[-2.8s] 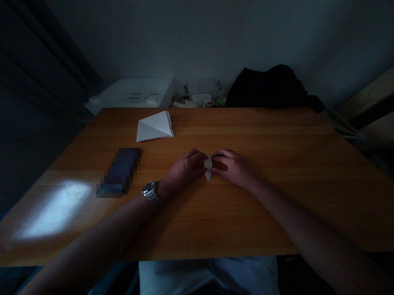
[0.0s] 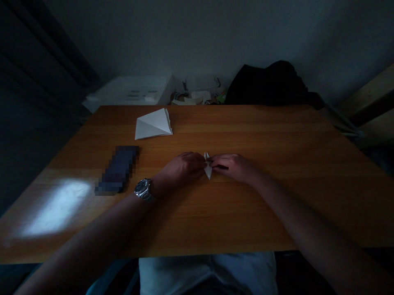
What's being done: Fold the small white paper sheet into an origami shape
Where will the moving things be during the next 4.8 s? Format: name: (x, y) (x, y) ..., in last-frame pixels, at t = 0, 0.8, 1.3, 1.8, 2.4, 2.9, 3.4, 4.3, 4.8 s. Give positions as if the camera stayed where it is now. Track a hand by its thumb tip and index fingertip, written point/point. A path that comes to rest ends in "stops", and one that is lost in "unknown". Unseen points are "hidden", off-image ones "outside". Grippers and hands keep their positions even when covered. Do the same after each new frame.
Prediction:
small white folded origami paper: (208, 166) (208, 165) (208, 165) (209, 166) (211, 165) (211, 167) (213, 166) (213, 162) (217, 167)
left hand: (204, 171)/(208, 167) (203, 173)/(208, 167) (202, 175)/(208, 167) (206, 174)/(209, 169) (202, 160)/(204, 151) (205, 159)/(205, 156) (205, 159)/(203, 157) stops
right hand: (214, 169)/(209, 170) (217, 170)/(208, 168) (215, 172)/(209, 169) (210, 167)/(212, 165) (210, 169)/(214, 159) (210, 168)/(209, 164) (213, 162)/(211, 166) (214, 162)/(214, 163) (210, 164)/(210, 166)

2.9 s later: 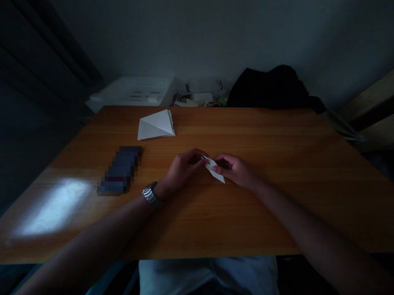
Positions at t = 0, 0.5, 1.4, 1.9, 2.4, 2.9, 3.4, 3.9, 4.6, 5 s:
small white folded origami paper: (214, 169) (216, 168) (216, 164) (220, 169) stops
left hand: (208, 161)/(208, 157) (208, 161)/(206, 158) (207, 161)/(203, 156) (207, 162)/(205, 158) (209, 164)/(205, 159) (209, 164)/(206, 157) (210, 164)/(207, 158) (209, 165)/(206, 162) (210, 165)/(208, 162) (211, 166)/(207, 166)

